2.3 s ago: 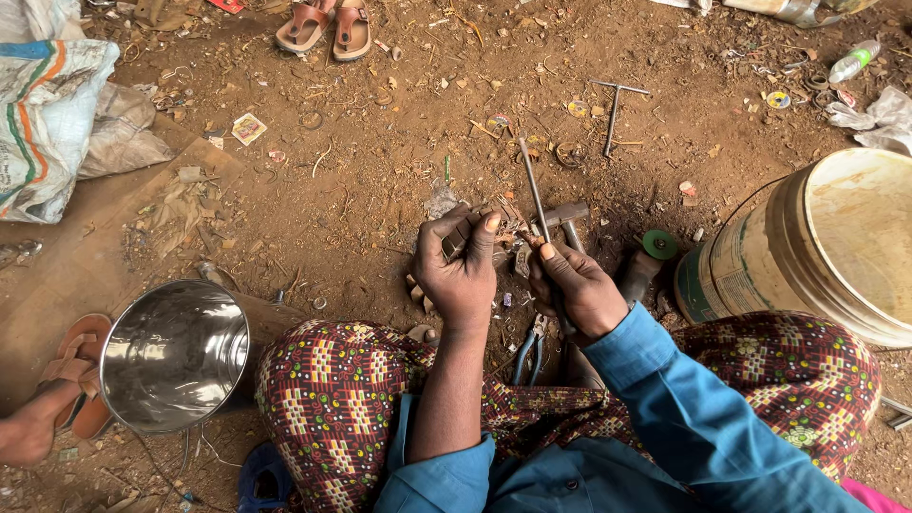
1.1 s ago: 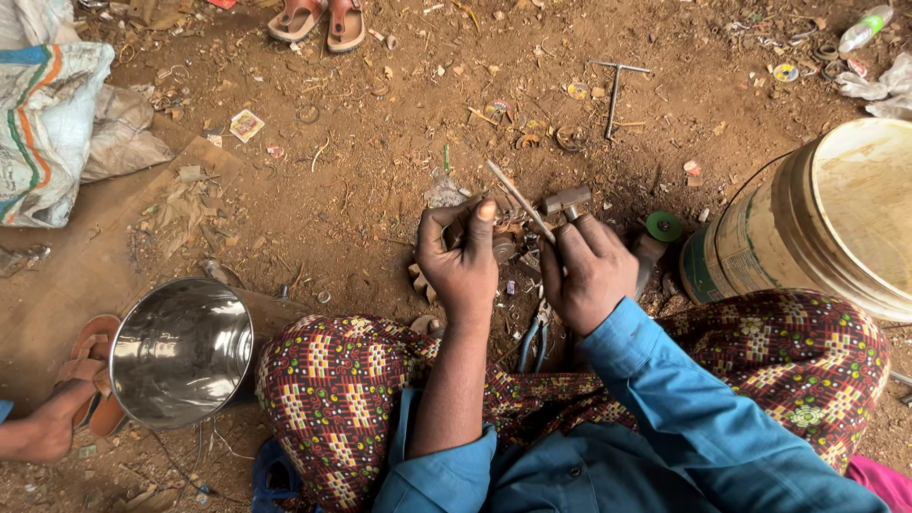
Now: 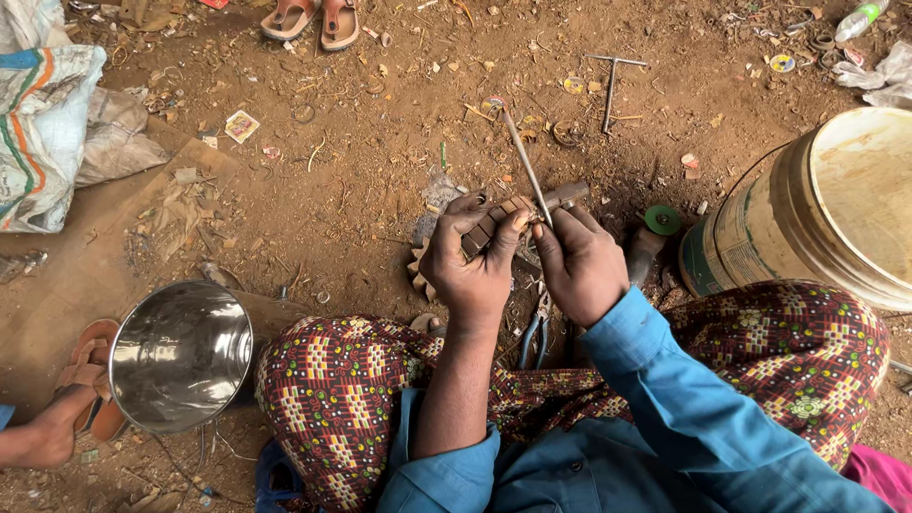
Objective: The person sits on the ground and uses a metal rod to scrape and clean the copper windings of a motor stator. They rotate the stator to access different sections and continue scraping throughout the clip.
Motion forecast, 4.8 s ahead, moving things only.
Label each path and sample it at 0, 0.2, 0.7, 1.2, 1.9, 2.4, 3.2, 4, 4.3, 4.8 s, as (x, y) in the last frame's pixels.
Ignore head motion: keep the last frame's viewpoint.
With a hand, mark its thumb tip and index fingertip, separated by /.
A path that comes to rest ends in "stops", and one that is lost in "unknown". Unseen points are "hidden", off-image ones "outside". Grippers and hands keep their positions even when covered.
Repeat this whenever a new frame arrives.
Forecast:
motor stator with copper windings: (496, 227) (494, 226) (495, 223) (494, 224) (502, 225) (501, 226) (520, 260) (541, 273) (543, 273) (486, 270)
metal rod with black handle (screwdriver): (533, 181) (524, 180) (554, 179) (548, 181) (577, 183) (549, 174) (624, 167) (597, 179) (606, 203) outside
left hand: (522, 216)/(484, 222) (517, 213)/(482, 222) (501, 210)/(476, 214) (486, 203)/(474, 217) (491, 203)/(475, 212) (495, 202)/(479, 220) (483, 213)/(496, 226) (505, 219)/(516, 234) (506, 216)/(516, 238) (442, 206)/(464, 214)
right hand: (538, 229)/(543, 225) (535, 227)/(545, 219) (548, 232)/(545, 207) (540, 231)/(530, 214) (559, 231)/(549, 236) (554, 225)/(554, 214) (608, 210)/(592, 209) (595, 219)/(607, 214) (613, 227)/(630, 229) (860, 166)/(843, 177)

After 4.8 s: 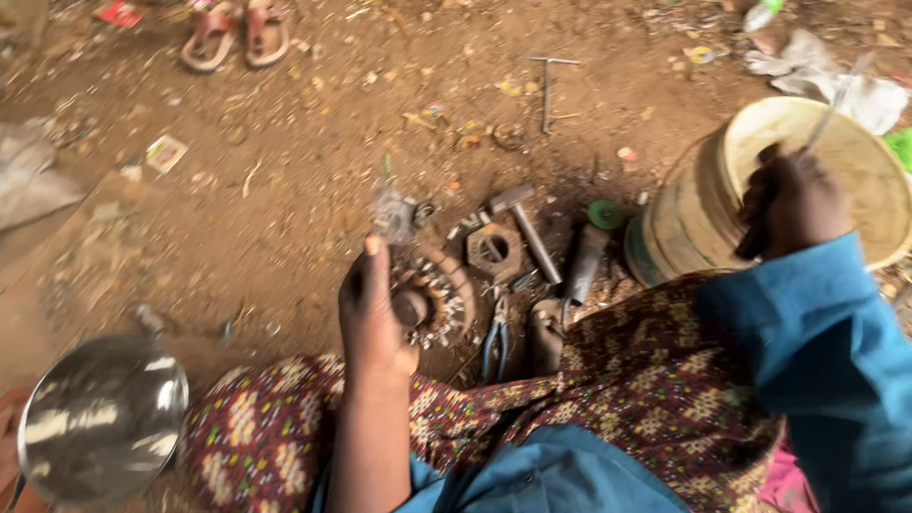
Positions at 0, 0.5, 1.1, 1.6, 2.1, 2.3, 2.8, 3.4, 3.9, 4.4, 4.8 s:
motor stator with copper windings: (425, 299) (431, 269) (425, 256) (449, 264) (430, 242) (427, 240) (422, 238) (420, 241) (424, 250) (440, 270) (452, 282)
metal rod with black handle (screwdriver): (826, 117) (629, 195) (494, 248) (464, 230) (469, 224) (459, 214) (533, 271) (523, 287) (522, 296) (536, 289) (535, 294)
left hand: (368, 240)/(396, 243) (379, 239)/(397, 234) (379, 231)/(383, 234) (416, 220)/(424, 230) (369, 234)/(419, 194) (360, 235)/(409, 192) (370, 227)/(405, 194) (367, 234)/(403, 194) (373, 238)/(407, 199) (439, 230)/(433, 230) (450, 235)/(421, 242)

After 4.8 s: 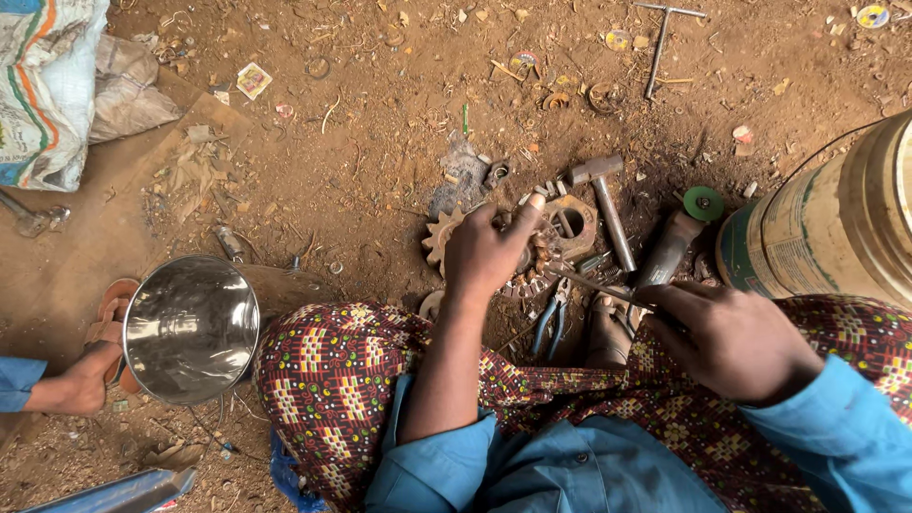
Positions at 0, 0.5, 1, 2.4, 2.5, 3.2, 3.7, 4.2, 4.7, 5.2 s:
motor stator with copper windings: (526, 256) (520, 232) (526, 237) (504, 259) (511, 247) (530, 236) (533, 247) (472, 254) (500, 299) (510, 304)
metal rod with black handle (screwdriver): (620, 295) (574, 295) (547, 314) (571, 358) (578, 345) (557, 310) (544, 329) (622, 357) (605, 359) (601, 345)
left hand: (535, 208)/(500, 206) (495, 188)/(493, 211) (497, 187)/(503, 213) (411, 210)/(483, 217) (443, 203)/(501, 210) (475, 188)/(516, 210) (481, 194)/(518, 210) (373, 206)/(448, 214) (426, 212)/(493, 249) (462, 206)/(506, 258)
right hand: (646, 330)/(639, 291) (606, 325)/(589, 310) (554, 353)/(548, 339) (598, 404)/(585, 365) (606, 393)/(587, 369) (567, 357)/(562, 344) (532, 369)/(538, 349) (654, 423)/(642, 379) (681, 406)/(653, 371) (670, 371)/(629, 345)

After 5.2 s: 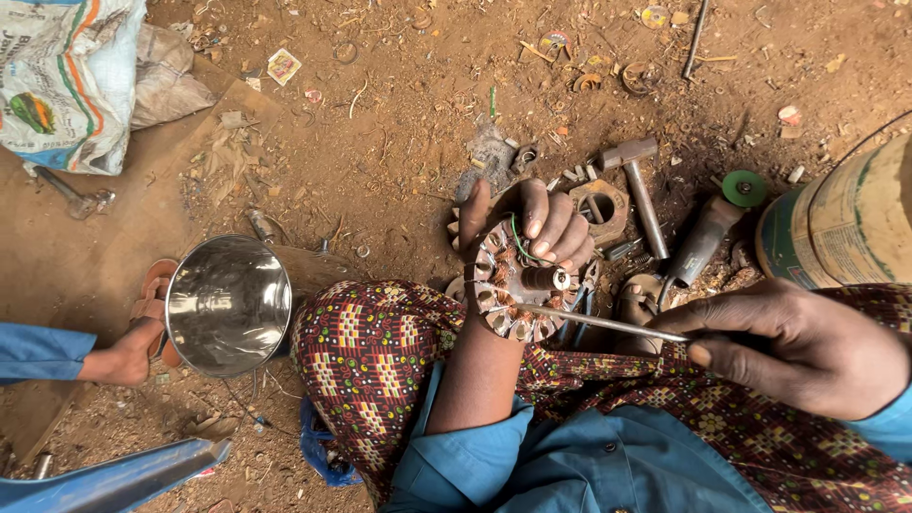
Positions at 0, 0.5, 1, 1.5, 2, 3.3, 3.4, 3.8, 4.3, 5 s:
motor stator with copper windings: (527, 279) (514, 273) (515, 287) (519, 293) (521, 290) (510, 277) (514, 279) (505, 268) (493, 278) (507, 277)
metal rod with black handle (screwdriver): (624, 326) (601, 348) (617, 348) (634, 344) (639, 343) (621, 349) (632, 345) (598, 344) (598, 359) (589, 340)
left hand: (478, 179)/(523, 232) (479, 193)/(518, 228) (463, 194)/(512, 237) (470, 195)/(521, 240) (475, 194)/(528, 240) (448, 195)/(505, 229) (456, 196)/(510, 231) (438, 200)/(496, 224) (418, 201)/(480, 237) (451, 201)/(505, 234)
right hand: (699, 354)/(655, 327) (664, 396)/(634, 365) (695, 395)/(667, 377) (724, 380)/(675, 341) (738, 375)/(690, 345) (714, 403)/(678, 373) (723, 392)/(682, 360) (687, 407)/(657, 375) (668, 421)/(646, 386) (660, 393)/(642, 369)

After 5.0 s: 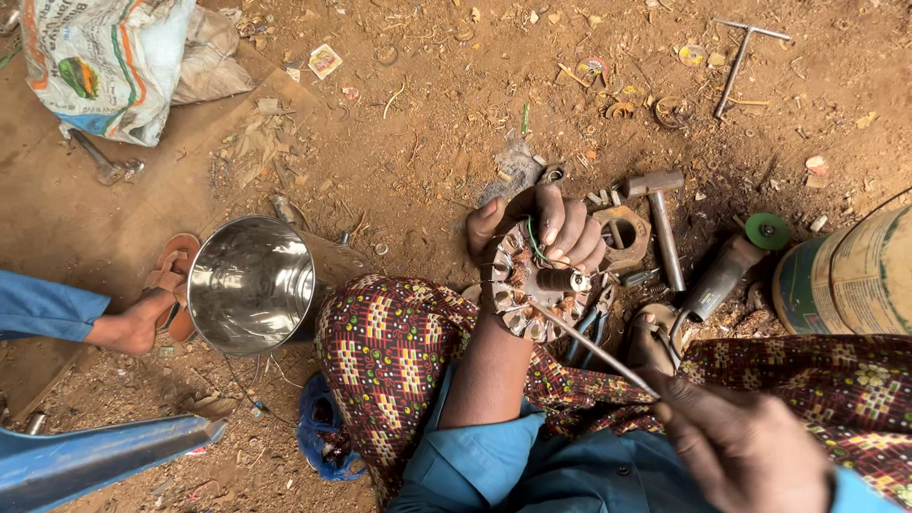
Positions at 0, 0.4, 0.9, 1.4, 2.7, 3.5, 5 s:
motor stator with copper windings: (540, 281) (537, 287) (546, 293) (562, 293) (600, 226) (608, 240) (591, 246)
metal rod with black handle (screwdriver): (606, 356) (611, 362) (654, 350) (745, 265) (710, 228) (724, 241) (702, 265)
left hand: (491, 201)/(542, 238) (479, 200)/(537, 240) (520, 195)/(569, 251) (545, 180)/(598, 246) (545, 201)/(589, 156) (564, 215)/(607, 175) (535, 225)/(583, 188)
right hand: (675, 415)/(657, 389) (669, 420)/(648, 389) (740, 394)/(705, 369) (764, 318)/(753, 279) (764, 283)/(753, 245) (825, 292)/(789, 248) (805, 304)/(760, 311)

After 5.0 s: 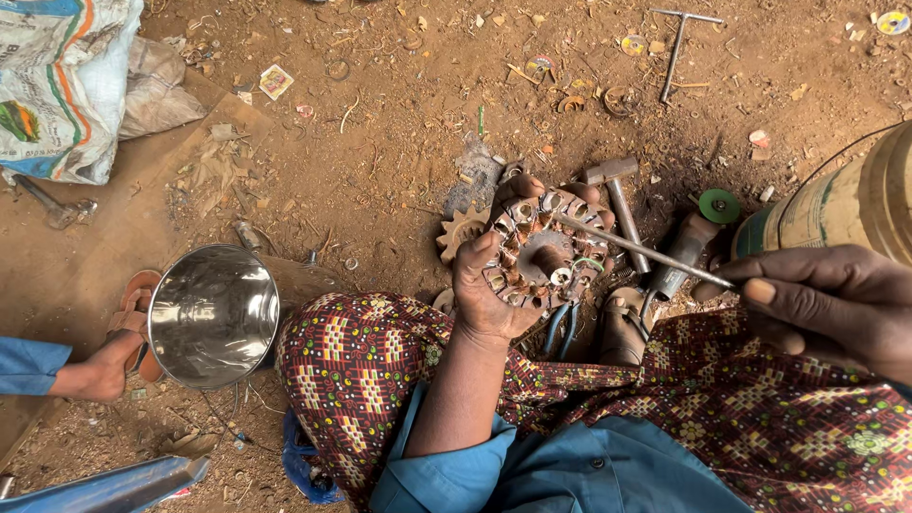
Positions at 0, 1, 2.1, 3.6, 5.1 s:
motor stator with copper windings: (547, 252) (555, 250) (549, 241) (563, 244) (577, 248)
metal rod with black handle (screwdriver): (663, 259) (671, 267) (630, 263) (653, 249) (602, 204)
left hand: (490, 236)/(535, 195) (502, 235)/(552, 196) (530, 234)/(547, 186) (518, 226)/(555, 192) (599, 286)/(547, 171)
right hand: (760, 290)/(720, 299) (763, 311)/(722, 311) (679, 343)/(685, 320) (725, 293)/(706, 267) (609, 268)/(590, 269)

